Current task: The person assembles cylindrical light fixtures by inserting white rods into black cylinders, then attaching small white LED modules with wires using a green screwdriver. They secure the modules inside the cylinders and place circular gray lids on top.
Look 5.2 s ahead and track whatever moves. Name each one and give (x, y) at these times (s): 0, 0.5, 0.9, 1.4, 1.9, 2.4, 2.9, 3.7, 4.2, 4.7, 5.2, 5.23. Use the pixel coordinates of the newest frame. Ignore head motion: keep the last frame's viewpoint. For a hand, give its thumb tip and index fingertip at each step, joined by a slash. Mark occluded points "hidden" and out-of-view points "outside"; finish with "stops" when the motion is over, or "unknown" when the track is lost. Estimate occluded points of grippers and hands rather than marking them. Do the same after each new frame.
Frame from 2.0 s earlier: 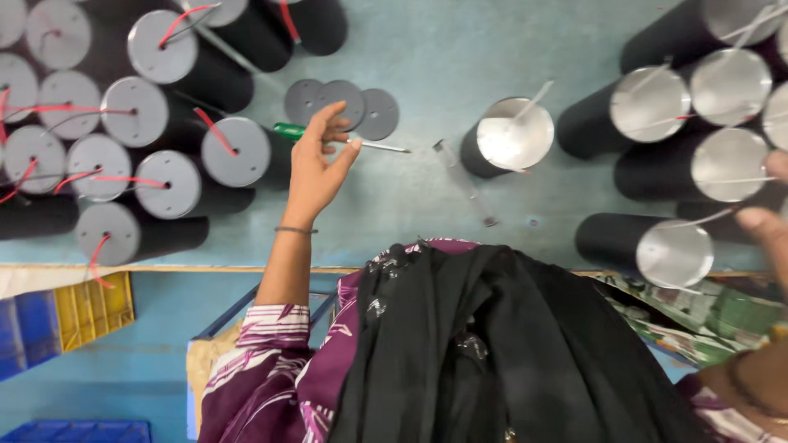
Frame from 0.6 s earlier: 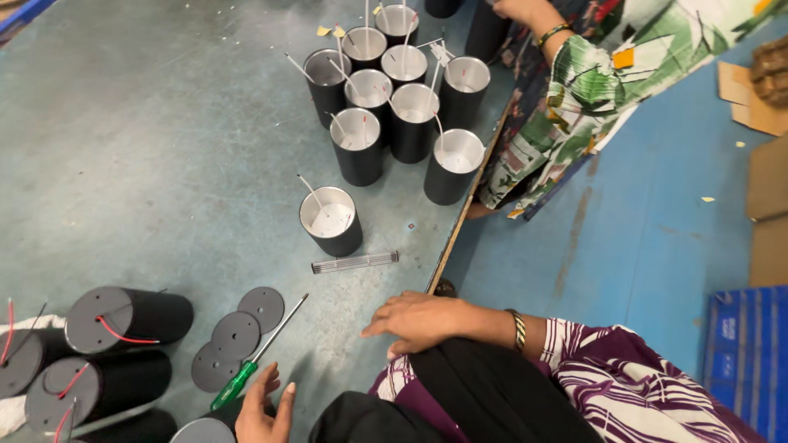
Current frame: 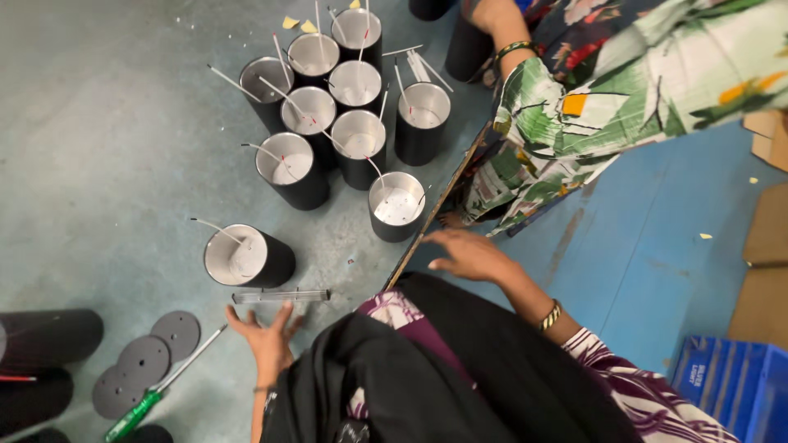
black cylinder housing with wires: (396, 207) (397, 198) (402, 170) (389, 161) (351, 158) stops
black cylinder housing with wires: (248, 256) (300, 224) (317, 209) (332, 168) (299, 132) stops
bunch of open black cylinders: (339, 105) (339, 105) (345, 102) (336, 82) (319, 76) stops
flat metal strip: (281, 295) (258, 254) (276, 272) stops
left hand: (287, 299)/(226, 298) (329, 270)/(256, 231) (350, 236)/(277, 179) (352, 187)/(268, 147) (320, 158)/(259, 136) (326, 202)/(304, 183) (326, 196)/(307, 182) (343, 190)/(316, 170) (367, 282)/(360, 272) (374, 371)/(372, 366) (387, 405)/(382, 412) (386, 400)/(381, 407)
right hand: (428, 270)/(420, 233) (381, 241)/(418, 170) (412, 202)/(419, 121) (401, 181)/(386, 109) (370, 139)/(369, 99) (387, 137)/(386, 117) (386, 131)/(386, 116) (395, 143)/(395, 123) (438, 216)/(431, 206) (487, 270)/(484, 258) (467, 246)/(461, 243) (462, 247)/(456, 243)

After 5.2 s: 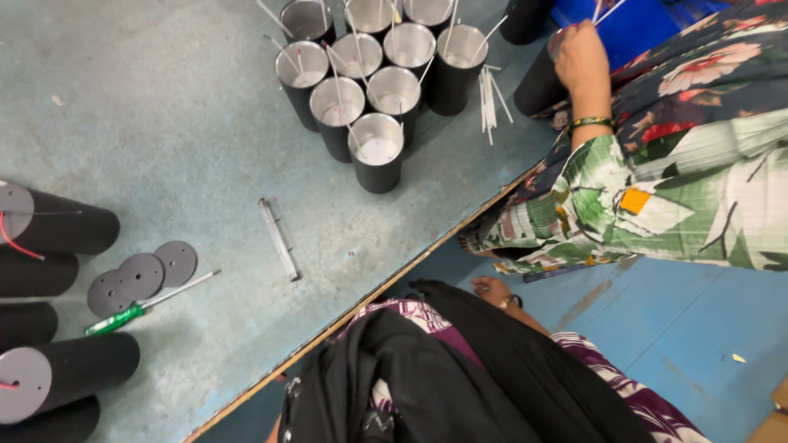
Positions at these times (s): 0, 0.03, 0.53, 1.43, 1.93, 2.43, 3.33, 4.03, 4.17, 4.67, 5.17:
black cylinder housing with wires: (377, 150) (377, 150) (377, 150) (377, 150) (377, 150) (377, 150) (377, 151) (283, 205) (278, 205) (249, 258) (245, 267)
blue plastic crate: (634, 25) (634, 25) (634, 25) hidden hidden hidden hidden hidden hidden hidden (509, 143)
left hand: (318, 406)/(312, 410) (319, 400)/(313, 405) (313, 321)/(307, 336) (207, 342)/(200, 357) (138, 321)/(122, 335) (183, 345)/(170, 356) (299, 269)/(292, 250) (246, 232)/(236, 208) (256, 224)/(251, 200) (230, 276)/(233, 268) (66, 187)/(62, 127)
right hand: (464, 278)/(460, 273) (459, 277)/(456, 271) (468, 280)/(463, 274) (433, 205)/(429, 197) unknown

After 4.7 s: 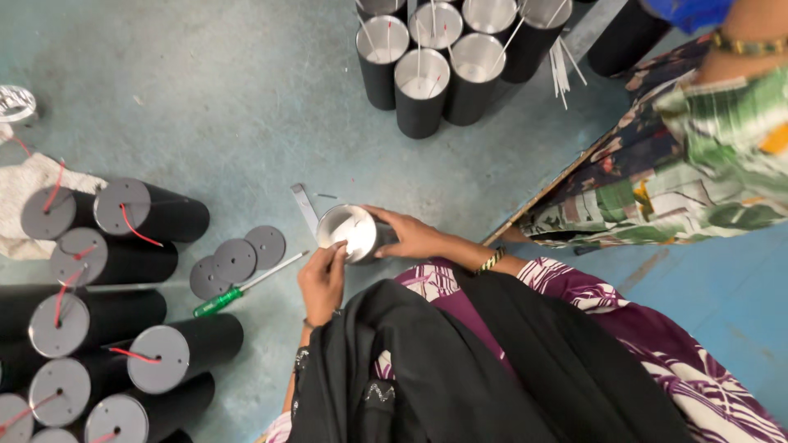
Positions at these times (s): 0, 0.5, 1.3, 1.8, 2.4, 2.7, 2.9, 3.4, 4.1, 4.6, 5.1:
blue plastic crate: hidden (577, 112) (453, 84) (82, 4) (192, 4) (205, 16) (224, 31) (228, 54) (218, 60) (203, 21) (282, 175)
left hand: (341, 250)/(342, 243) (257, 157)/(238, 102) (299, 45)/(347, 45) (99, 136)/(124, 113) (177, 135)/(205, 136) (168, 108)/(174, 120) (256, 103)/(196, 62) (266, 149)/(256, 144) (302, 165)/(283, 130) (290, 116)/(280, 96) (284, 173)/(268, 151)
right hand: (376, 257)/(359, 201) (556, 244)/(576, 210) (534, 133)/(567, 85) outside outside (296, 81)/(288, 61) (304, 113)/(284, 79) (314, 137)/(307, 123) (297, 136)/(259, 123) (263, 115)/(250, 83) (268, 136)/(240, 90)

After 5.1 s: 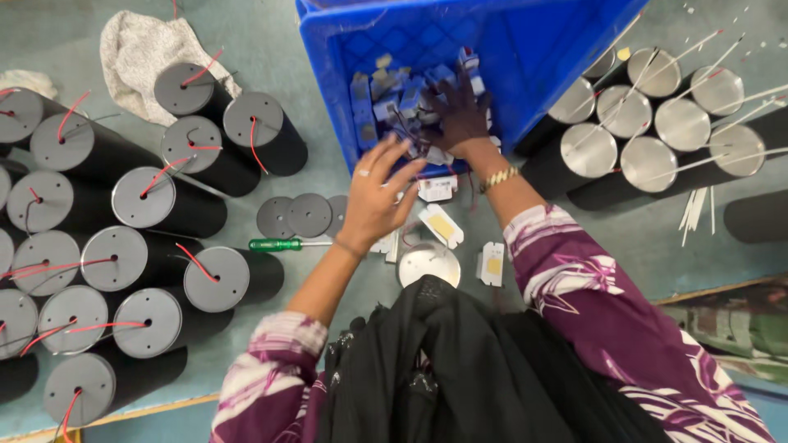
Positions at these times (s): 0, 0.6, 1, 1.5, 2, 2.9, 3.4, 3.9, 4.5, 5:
black cylinder housing with wires: (428, 266) (428, 266) (428, 266) (422, 265) (430, 255) (414, 259) (408, 251) stops
green-handled screwdriver: (302, 244) (302, 244) (302, 244) (302, 244) (302, 244) (302, 244) (302, 244) (300, 240) (294, 186) (411, 181)
white LED module with wires: (491, 263) (497, 283) (511, 291) (559, 271) (516, 281) (518, 286) (507, 292) (495, 297) stops
left hand: (417, 184)/(420, 160) (415, 319)/(411, 277) (394, 314)/(412, 293) (428, 306)/(424, 285) (447, 295)/(420, 243) (454, 282)/(466, 273) (447, 345)/(458, 333) (445, 329)/(451, 317) (383, 356)/(384, 345) (406, 340)/(410, 332)
right hand: (408, 132)/(409, 78) (476, 295)/(505, 255) (515, 292)/(508, 264) (550, 267)/(546, 249) (510, 263)/(515, 246) (506, 295)/(508, 269) (501, 308)/(502, 281) (328, 260)/(323, 255) (281, 214)/(283, 203) (403, 190)/(390, 190)

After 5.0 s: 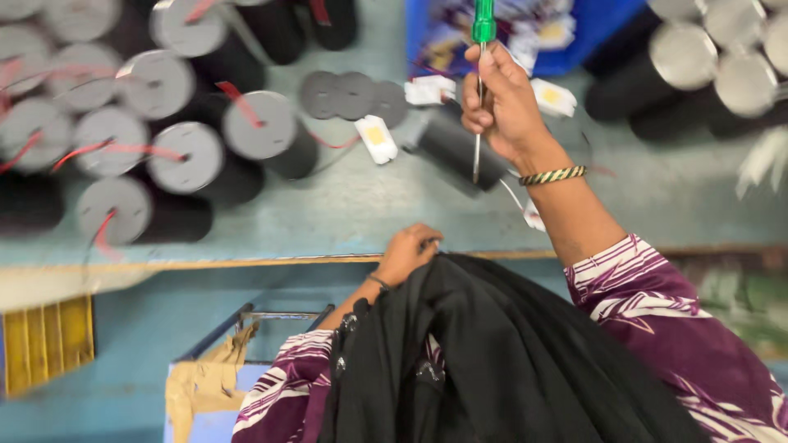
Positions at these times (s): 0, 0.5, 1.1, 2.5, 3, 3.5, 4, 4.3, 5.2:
black cylinder housing with wires: (461, 150) (461, 150) (461, 150) (453, 159) (451, 163) (456, 152) (457, 148) (459, 147) (470, 146)
green-handled screwdriver: (481, 62) (700, 186) (649, 224) (566, 204) (557, 186) (562, 198) (565, 202) (604, 202) (640, 232)
white LED module with wires: (534, 215) (534, 215) (534, 215) (536, 202) (531, 198) stops
left hand: (438, 242)/(443, 235) (484, 227)/(497, 218) (526, 185)/(521, 180) (516, 211)/(516, 203) (510, 220)/(511, 214) (505, 215)/(506, 208) (506, 212)/(506, 208) (510, 212)/(510, 209) (520, 213)/(525, 200)
right hand: (486, 50)/(468, 52) (652, 177)/(660, 171) (616, 213)/(614, 215) (558, 203)/(550, 201) (549, 194)/(544, 188) (556, 205)/(550, 197) (567, 206)/(552, 202) (595, 209)/(594, 198) (585, 219)/(588, 218)

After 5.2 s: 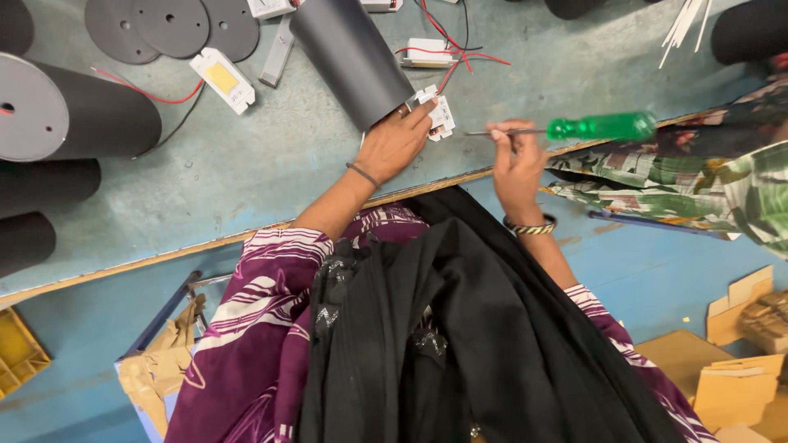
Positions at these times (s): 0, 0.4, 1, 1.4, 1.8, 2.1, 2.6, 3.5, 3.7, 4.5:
black cylinder housing with wires: (352, 59) (355, 60) (356, 61) (359, 65) (361, 62) (359, 61) (358, 66) (362, 93) stops
green-handled screwdriver: (557, 129) (516, 120) (500, 126) (491, 140) (520, 123) (577, 137) (491, 116) (458, 127) (465, 103) (436, 120)
white LED module with wires: (435, 113) (432, 113) (435, 113) (438, 113) (439, 113) (440, 120) (440, 120) (440, 120) (445, 123) (435, 140)
left hand: (430, 132)/(432, 115) (430, 132)/(435, 111) (429, 131)/(438, 110) (431, 135)/(433, 122) (427, 139)/(427, 129) (368, 156)/(392, 139) (407, 149)/(415, 139) (430, 169)/(429, 160) (431, 165)/(428, 157) (423, 157)/(422, 149)
right hand: (499, 126)/(501, 124) (463, 121)/(468, 118) (457, 128)/(457, 124) (456, 136)/(453, 133) (468, 127)/(471, 124) (502, 134)/(511, 131) (454, 156)/(456, 146) (438, 156)/(436, 157) (459, 133)/(462, 111) (439, 155)/(439, 132)

